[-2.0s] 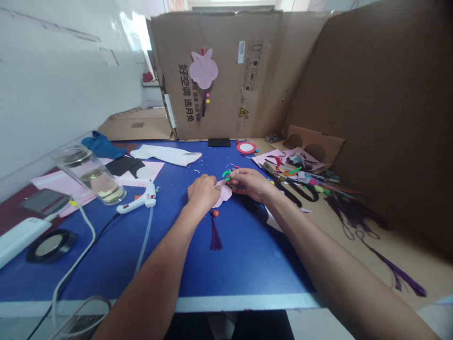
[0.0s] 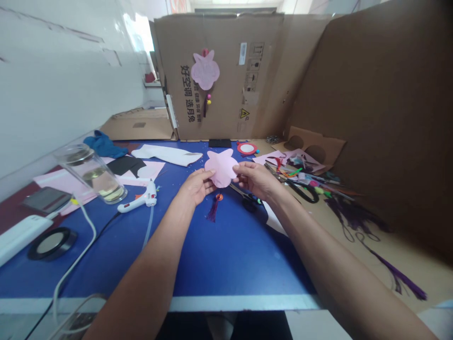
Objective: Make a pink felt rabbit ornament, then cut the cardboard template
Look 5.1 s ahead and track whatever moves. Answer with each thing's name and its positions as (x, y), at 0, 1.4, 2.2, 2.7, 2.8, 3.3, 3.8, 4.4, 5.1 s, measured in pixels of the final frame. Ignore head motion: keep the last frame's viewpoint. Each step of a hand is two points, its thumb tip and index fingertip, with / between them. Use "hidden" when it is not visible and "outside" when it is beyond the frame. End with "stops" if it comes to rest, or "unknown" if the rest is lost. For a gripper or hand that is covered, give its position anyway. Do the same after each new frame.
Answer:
pink felt rabbit ornament with orange bell and purple tassel: (221, 168) (219, 165) (233, 174) (231, 180) (230, 181) (232, 184) (223, 175) (222, 188) (211, 191)
left hand: (216, 170)/(213, 169) (209, 171)/(210, 167) (214, 155)/(222, 166) (229, 169)/(222, 172) (228, 170)/(221, 174) (228, 174)/(224, 176) (213, 159)/(213, 170) (220, 178)/(217, 181) (205, 189)/(200, 186)
right hand: (229, 167)/(236, 170) (228, 169)/(232, 169) (238, 165)/(243, 163) (233, 171)/(238, 167) (233, 171)/(237, 168) (233, 174)/(237, 173) (236, 173)/(231, 174) (226, 183)/(225, 181) (234, 179)/(228, 173)

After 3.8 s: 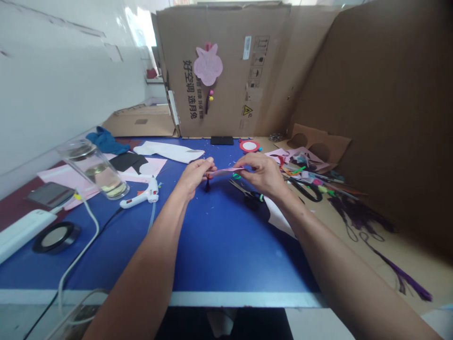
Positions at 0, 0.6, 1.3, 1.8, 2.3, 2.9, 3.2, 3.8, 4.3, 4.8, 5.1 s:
pink felt rabbit ornament with orange bell and purple tassel: (225, 172) (224, 185) (213, 189) (214, 191) (215, 189) (215, 189) (215, 189) (210, 190) (205, 190) stops
left hand: (215, 156)/(215, 167) (222, 175)/(218, 178) (206, 186)/(201, 183) (213, 191)/(215, 190) (217, 191)/(214, 191) (218, 190)/(215, 190) (218, 190)/(215, 190) (227, 175)/(229, 177) (211, 206)/(211, 205) (141, 203)/(147, 201) (140, 199)/(145, 197)
right hand: (238, 170)/(233, 172) (228, 180)/(227, 178) (235, 177)/(230, 170) (236, 178)/(231, 173) (235, 180)/(230, 176) (238, 184)/(225, 187) (236, 182)/(225, 184) (237, 180)/(230, 183) (230, 185)/(222, 186) stops

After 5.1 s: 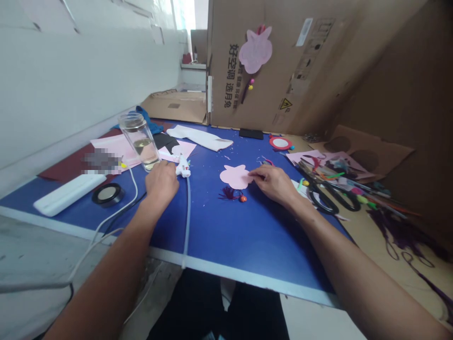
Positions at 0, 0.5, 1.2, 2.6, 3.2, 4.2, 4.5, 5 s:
white hot glue gun: (178, 164) (192, 153) (209, 161) (232, 157) (260, 167) (275, 188) (277, 194) (279, 192)
left hand: (173, 175)/(177, 174) (189, 165)/(188, 163) (196, 174)/(201, 168) (221, 169)/(226, 166) (216, 220)/(225, 224) (239, 169)/(246, 169) (238, 179)/(245, 179) (242, 184)/(247, 184)
right hand: (256, 178)/(247, 177) (247, 176)/(237, 175) (220, 151)/(223, 161) (218, 163)/(214, 165) (250, 167)/(241, 168) (265, 186)/(257, 197) (268, 190)/(263, 209) (271, 189)/(263, 203)

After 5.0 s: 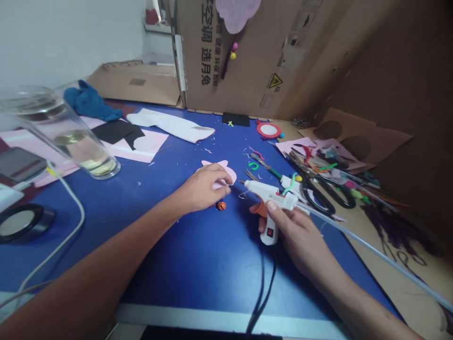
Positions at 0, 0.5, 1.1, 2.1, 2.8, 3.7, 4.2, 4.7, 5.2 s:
white hot glue gun: (273, 201) (269, 204) (267, 199) (256, 174) (255, 171) (255, 172) (254, 172) (273, 198) (267, 199)
left hand: (226, 188)/(232, 186) (220, 185)/(228, 182) (222, 183)/(225, 181) (219, 186)/(230, 189) (219, 186)/(229, 186) (226, 188)/(231, 186) (225, 187)/(230, 187) (224, 186)/(226, 190) (224, 186)/(225, 189)
right hand: (264, 199)/(252, 213) (259, 201)/(253, 222) (258, 194)/(251, 214) (263, 163)/(247, 170) (262, 160)/(246, 167) (262, 162)/(249, 166) (261, 162)/(247, 166) (267, 191)/(255, 206) (260, 189)/(253, 212)

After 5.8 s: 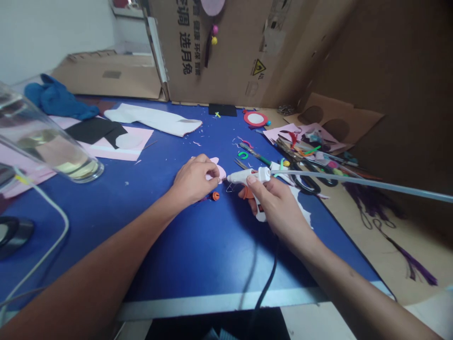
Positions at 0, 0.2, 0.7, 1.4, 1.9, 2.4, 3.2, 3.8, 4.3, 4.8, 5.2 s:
white hot glue gun: (254, 183) (254, 182) (255, 182) (253, 182) (253, 183) (251, 185) (257, 181) (266, 180) (272, 179) stops
right hand: (248, 171)/(245, 197) (246, 172)/(245, 196) (246, 172)/(246, 196) (244, 175)/(246, 199) (243, 176)/(248, 199) (243, 178)/(246, 201) (249, 173)/(250, 198) (261, 169)/(253, 194) (273, 163)/(256, 189) stops

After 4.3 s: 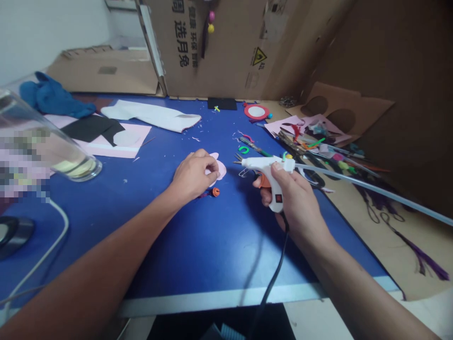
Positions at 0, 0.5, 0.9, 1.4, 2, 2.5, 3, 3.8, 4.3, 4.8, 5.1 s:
left hand: (213, 173)/(215, 175) (214, 173)/(215, 175) (212, 172)/(220, 174) (213, 172)/(224, 174) (212, 172)/(222, 176) (212, 172)/(221, 178) (212, 172)/(221, 178) (217, 174)/(217, 173) (221, 170)/(217, 172) (223, 167)/(216, 170) (217, 168)/(216, 166)

